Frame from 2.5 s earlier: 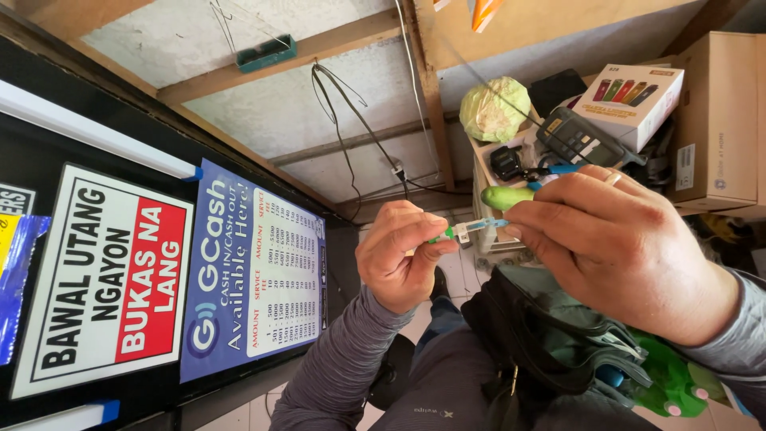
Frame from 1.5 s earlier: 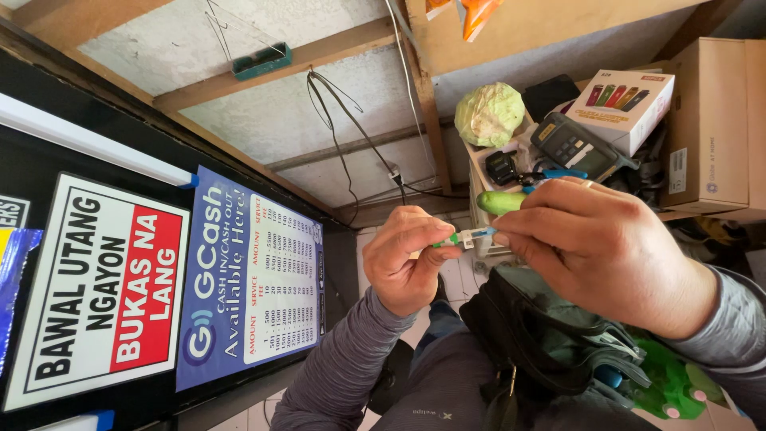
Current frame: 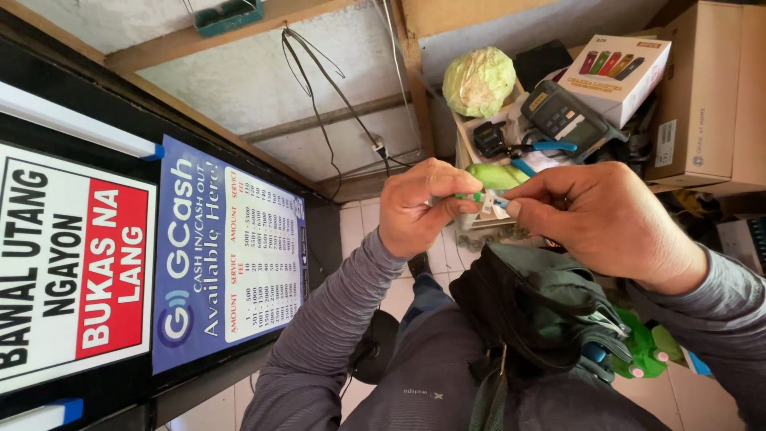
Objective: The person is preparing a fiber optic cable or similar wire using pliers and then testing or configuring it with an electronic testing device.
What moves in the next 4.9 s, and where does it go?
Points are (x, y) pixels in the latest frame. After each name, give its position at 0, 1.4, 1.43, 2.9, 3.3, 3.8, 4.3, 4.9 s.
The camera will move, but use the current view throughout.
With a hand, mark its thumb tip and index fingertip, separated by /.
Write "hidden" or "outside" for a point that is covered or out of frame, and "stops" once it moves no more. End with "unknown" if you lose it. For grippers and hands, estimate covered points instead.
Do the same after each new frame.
fiber optic cable with green connector: (478, 198) (522, 183) (518, 185) (468, 234) hidden hidden hidden hidden
left hand: (475, 205)/(471, 185) (508, 198)/(499, 194) (509, 202)/(500, 200) (457, 229)/(462, 229) (486, 189)/(484, 185) (649, 320)/(673, 260) (668, 270)/(711, 272) (653, 209)/(661, 200)
right hand: (518, 208)/(511, 208) (535, 201)/(544, 167) (531, 206)/(539, 180) (555, 209)/(558, 204) (650, 341)/(650, 345) (637, 373)/(621, 347) (622, 397)/(610, 354) (521, 266)/(580, 262)

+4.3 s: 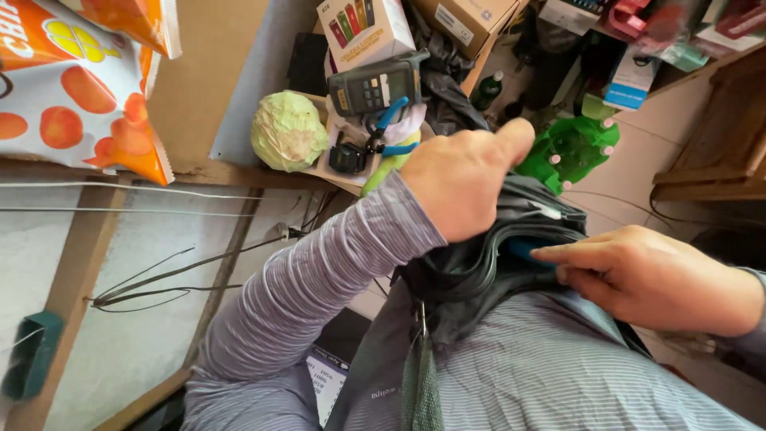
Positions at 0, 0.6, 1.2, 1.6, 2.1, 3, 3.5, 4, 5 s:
black zippered case: hidden hidden (486, 241) (413, 111) (266, 194) (311, 202) (324, 178) (320, 174) (383, 187)
small black fiber cleaver: (348, 157) (348, 157) (348, 157) (348, 157) (326, 149) (335, 147) (338, 156) (321, 151) hidden
left hand: (489, 182)/(512, 156) (432, 146)/(429, 135) (395, 143)/(388, 135) (337, 186)/(326, 97) (273, 227)/(241, 183) (302, 227)/(283, 171) (283, 192)/(286, 145) (278, 185)/(294, 143) (398, 206)/(360, 168)
right hand: (572, 283)/(534, 257) (409, 274)/(443, 219) (516, 266)/(511, 189) (396, 163)/(417, 57) (318, 166)/(307, 130) (321, 174)/(304, 127) (315, 188)/(317, 133) (344, 200)/(313, 136) (408, 156)/(385, 137)

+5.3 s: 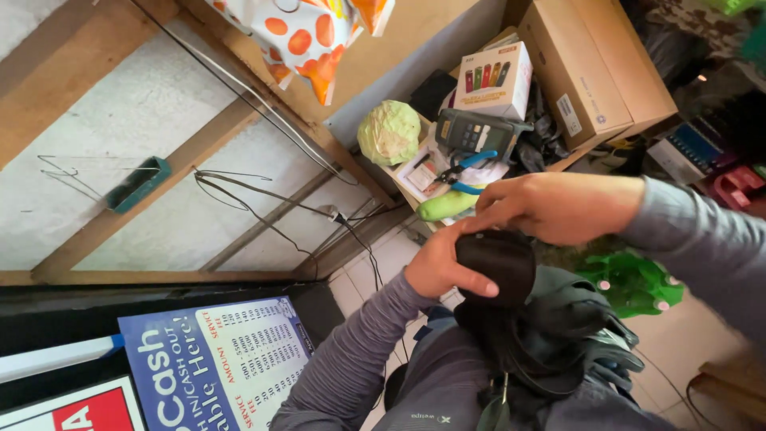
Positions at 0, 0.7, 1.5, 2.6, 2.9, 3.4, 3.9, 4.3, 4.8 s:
black zippered case: (496, 267) (448, 242) (602, 185) outside outside outside outside outside hidden
left hand: (490, 291)/(500, 233) (438, 240)/(454, 224) (563, 188)/(564, 171) (662, 287)/(644, 266) (629, 315)/(619, 258) (641, 272)/(620, 255) outside/(742, 248) outside/(740, 246) (678, 270)/(641, 260)
right hand: (507, 224)/(472, 219) (509, 250)/(511, 234) (621, 194)/(644, 142) outside outside outside/(742, 303) outside/(657, 389) outside (675, 398)/(670, 362)

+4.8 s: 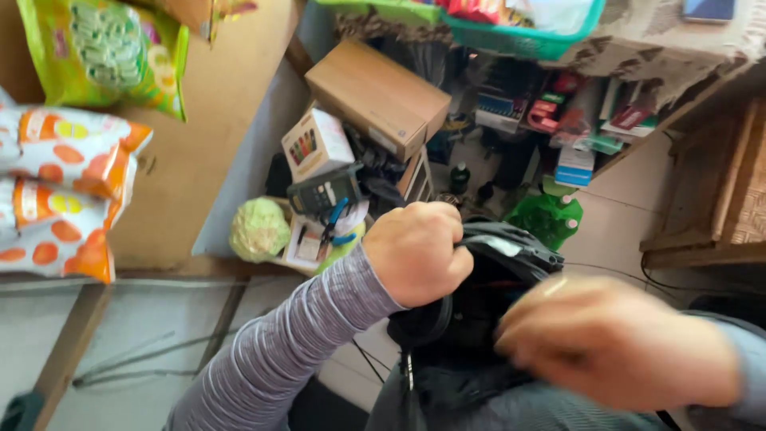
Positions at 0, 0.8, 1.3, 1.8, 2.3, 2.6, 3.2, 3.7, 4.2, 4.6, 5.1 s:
blue-handled wire stripper: (335, 226) (335, 226) (335, 226) (357, 215) (352, 203) (460, 169) (514, 298) (480, 340) (451, 352) (438, 350) (438, 350)
left hand: (465, 250)/(445, 254) (476, 250)/(485, 248) (390, 262)/(384, 249) (363, 238)/(361, 226) (338, 228)/(347, 217) (428, 249)/(385, 209) (428, 261)/(432, 238) (402, 269)/(397, 254) (346, 290)/(336, 294) (322, 343)/(317, 339) (315, 357)/(308, 340)
right hand: (521, 350)/(502, 323) (485, 339)/(467, 284) (572, 290)/(538, 259) (608, 217)/(594, 214) (473, 210)/(456, 176) (473, 177)/(466, 169) (520, 305)/(517, 286) (482, 349)/(449, 319) (448, 330)/(422, 330) (355, 197)/(342, 169) (327, 234)/(318, 232)

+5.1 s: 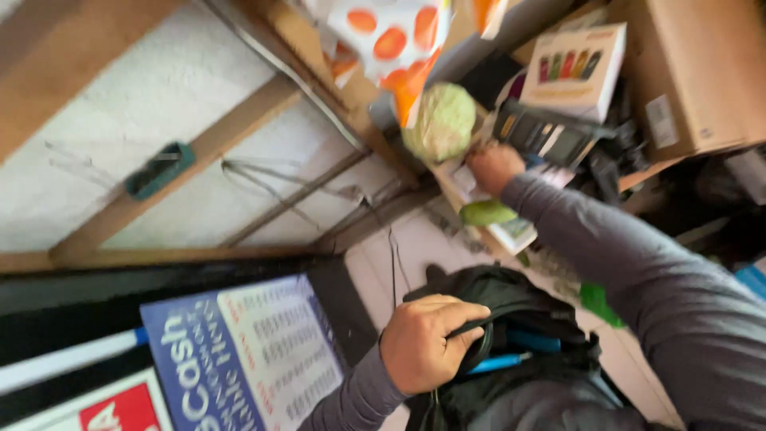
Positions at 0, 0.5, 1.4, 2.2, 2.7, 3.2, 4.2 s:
left hand: (475, 330)/(479, 307) (456, 354)/(469, 347) (533, 376)/(568, 380) (570, 393)/(612, 400) (543, 381)/(581, 375) (466, 322)/(476, 316) (560, 356)/(578, 343)
right hand: (479, 171)/(471, 160) (480, 175)/(480, 165) (579, 314)/(548, 289) (638, 323)/(647, 333) (504, 298)/(520, 306) (601, 308)/(603, 313) outside

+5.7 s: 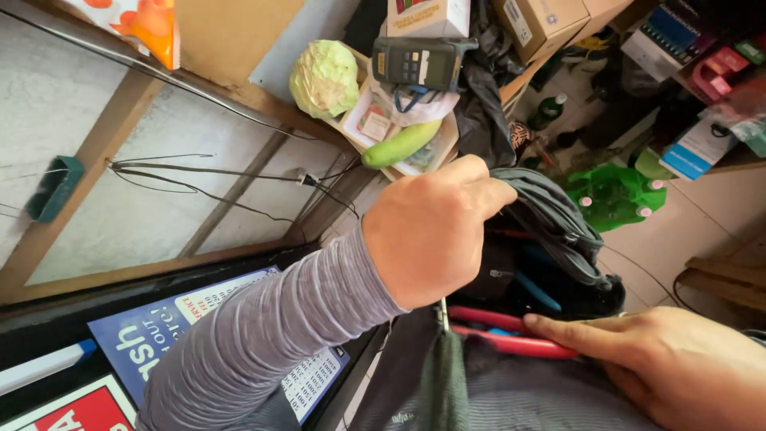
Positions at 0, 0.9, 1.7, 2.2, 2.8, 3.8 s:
red-handled pliers: (515, 333) (509, 288) (476, 329) hidden hidden hidden
left hand: (482, 215)/(506, 205) (505, 243)/(500, 241) (472, 272)/(461, 258) (458, 238)/(448, 220) (468, 271)/(464, 223) (483, 259)/(489, 218)
right hand: (606, 360)/(540, 303) (518, 299)/(503, 257) (475, 294)/(482, 266) (459, 272)/(460, 261) (493, 272)/(516, 274) (534, 271)/(547, 268)

